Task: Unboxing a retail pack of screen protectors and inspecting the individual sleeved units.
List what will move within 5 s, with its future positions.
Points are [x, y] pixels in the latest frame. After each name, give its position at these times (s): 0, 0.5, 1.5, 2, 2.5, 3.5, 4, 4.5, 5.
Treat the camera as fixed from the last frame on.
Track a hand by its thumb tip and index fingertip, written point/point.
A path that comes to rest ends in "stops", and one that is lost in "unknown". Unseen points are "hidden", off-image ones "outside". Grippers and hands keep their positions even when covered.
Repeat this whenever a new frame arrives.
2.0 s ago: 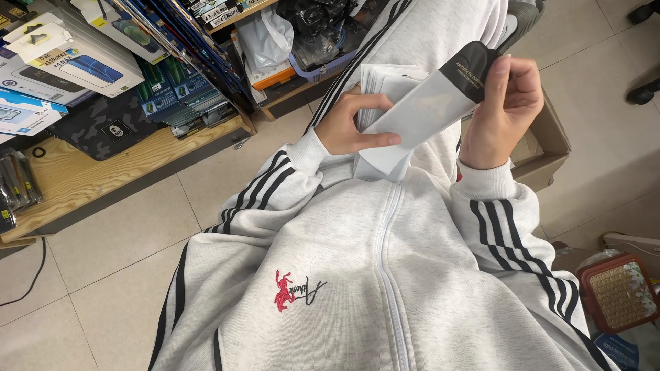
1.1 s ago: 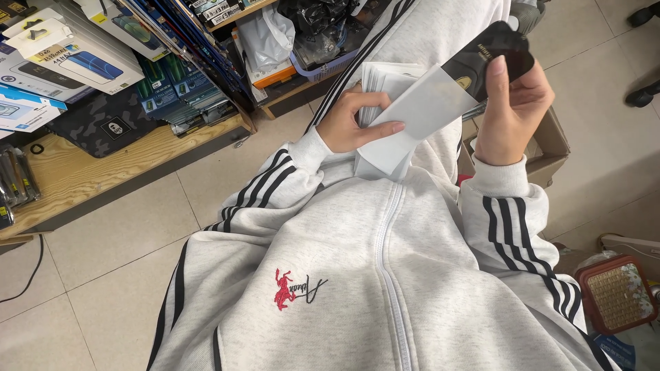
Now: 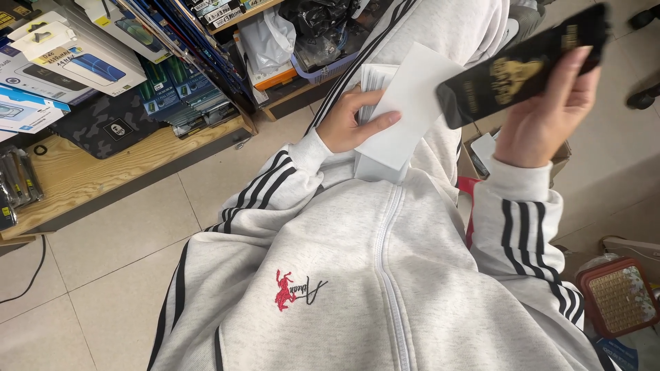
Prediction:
black screen protector with gold print: [521, 70] [457, 76] [441, 69] [442, 65] [443, 67] [444, 71] stops
translucent white sleeve: [409, 106] [405, 108] [397, 100] [395, 95] [397, 98] stops
right hand: [577, 60]/[565, 43] [502, 59]/[493, 49] [467, 64]/[494, 21] [423, 100]/[414, 66] [439, 92]/[425, 60] [464, 75]/[471, 30] [431, 103]/[410, 80] [449, 95]/[433, 66] [484, 73]/[505, 24]

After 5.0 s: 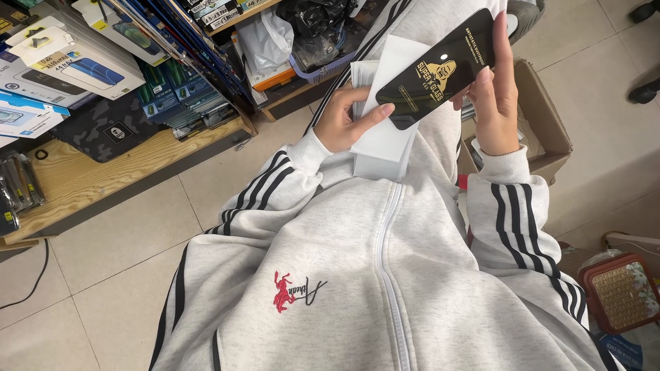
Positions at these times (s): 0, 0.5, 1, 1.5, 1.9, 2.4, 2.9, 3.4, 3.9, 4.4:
left hand: [389, 113]/[393, 109] [388, 111]/[391, 109] [395, 110]/[384, 126] [388, 110]/[391, 108] [390, 111]/[392, 109] [388, 110]/[391, 111] [388, 111]/[393, 106] [394, 112]/[386, 123] [389, 111]/[390, 112] [387, 110]/[390, 110]
right hand: [481, 70]/[502, 20] [439, 105]/[423, 81] [430, 120]/[411, 94] [435, 112]/[424, 73] [459, 83]/[477, 30] [446, 93]/[446, 52] [415, 124]/[398, 93] [420, 120]/[398, 99] [446, 94]/[442, 55] [465, 80]/[491, 25]

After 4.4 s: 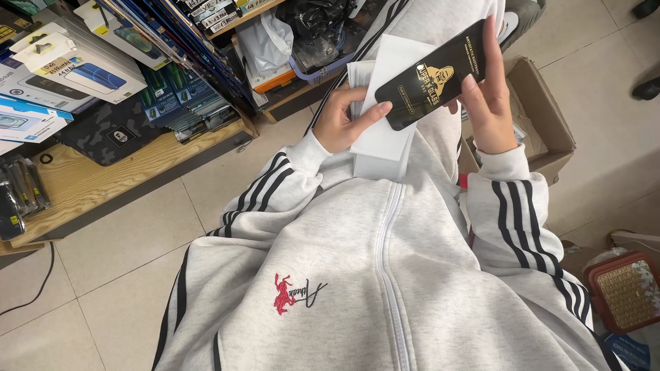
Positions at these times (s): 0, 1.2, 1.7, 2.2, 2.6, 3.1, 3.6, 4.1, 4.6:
black screen protector with gold print: [435, 75] [431, 56] [430, 65] [432, 71] [432, 71] [431, 75] [430, 74] [433, 75] [428, 69]
right hand: [464, 79]/[490, 23] [440, 96]/[452, 46] [411, 121]/[417, 64] [410, 112]/[410, 65] [426, 98]/[429, 53] [410, 122]/[397, 89] [421, 109]/[421, 63] [449, 79]/[482, 22] [433, 99]/[431, 61]

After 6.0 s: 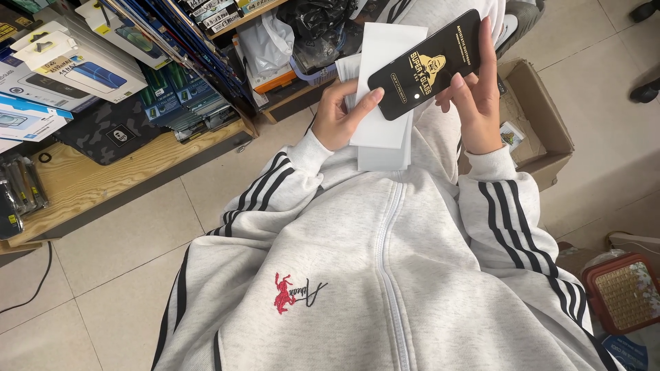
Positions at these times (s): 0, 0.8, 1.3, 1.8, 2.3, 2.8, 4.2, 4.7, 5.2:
right hand: [455, 76]/[490, 25] [448, 78]/[478, 25] [437, 86]/[452, 37] [432, 91]/[442, 42] [419, 110]/[414, 67] [432, 96]/[440, 48] [440, 85]/[468, 32] [435, 93]/[444, 49] [415, 115]/[397, 90]

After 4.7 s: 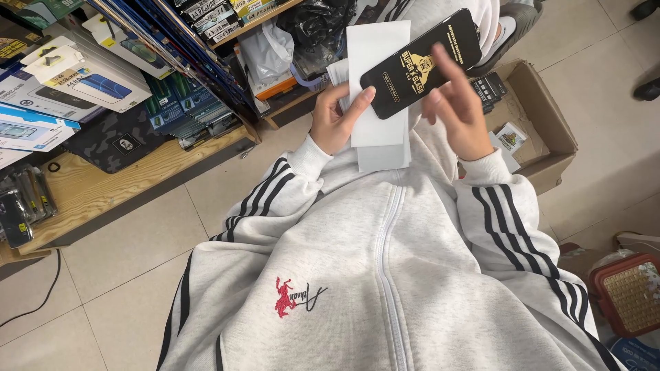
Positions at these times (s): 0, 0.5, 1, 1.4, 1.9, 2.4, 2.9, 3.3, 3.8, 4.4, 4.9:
black screen protector with gold print: [421, 64] [421, 68] [420, 69] [421, 72] [421, 70] [421, 71] [422, 72] [423, 75] [421, 75] [420, 74] [426, 79]
right hand: [431, 95]/[438, 52] [412, 117]/[394, 93] [426, 101]/[423, 63] [443, 84]/[457, 37] [423, 107]/[411, 78] [410, 117]/[399, 82] [437, 93]/[437, 56] [411, 109]/[406, 68] [419, 109]/[409, 74] [468, 76]/[460, 50] [421, 101]/[418, 107]

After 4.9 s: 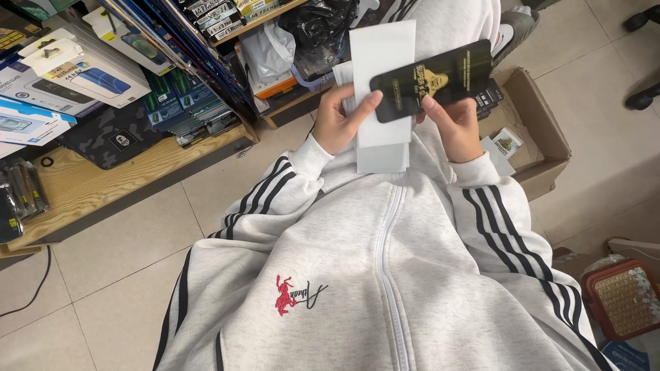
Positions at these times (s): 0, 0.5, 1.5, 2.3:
black screen protector with gold print: [431, 81] [417, 103] [437, 25] [405, 56]
translucent white sleeve: [384, 85] [370, 116] [368, 130] [379, 130]
left hand: [385, 100]/[379, 111] [371, 96]/[368, 111] [377, 107]/[374, 107] [377, 106]/[382, 99]
right hand: [425, 103]/[421, 109] [409, 119]/[406, 113] [419, 49]/[422, 46] [406, 62]/[400, 59]

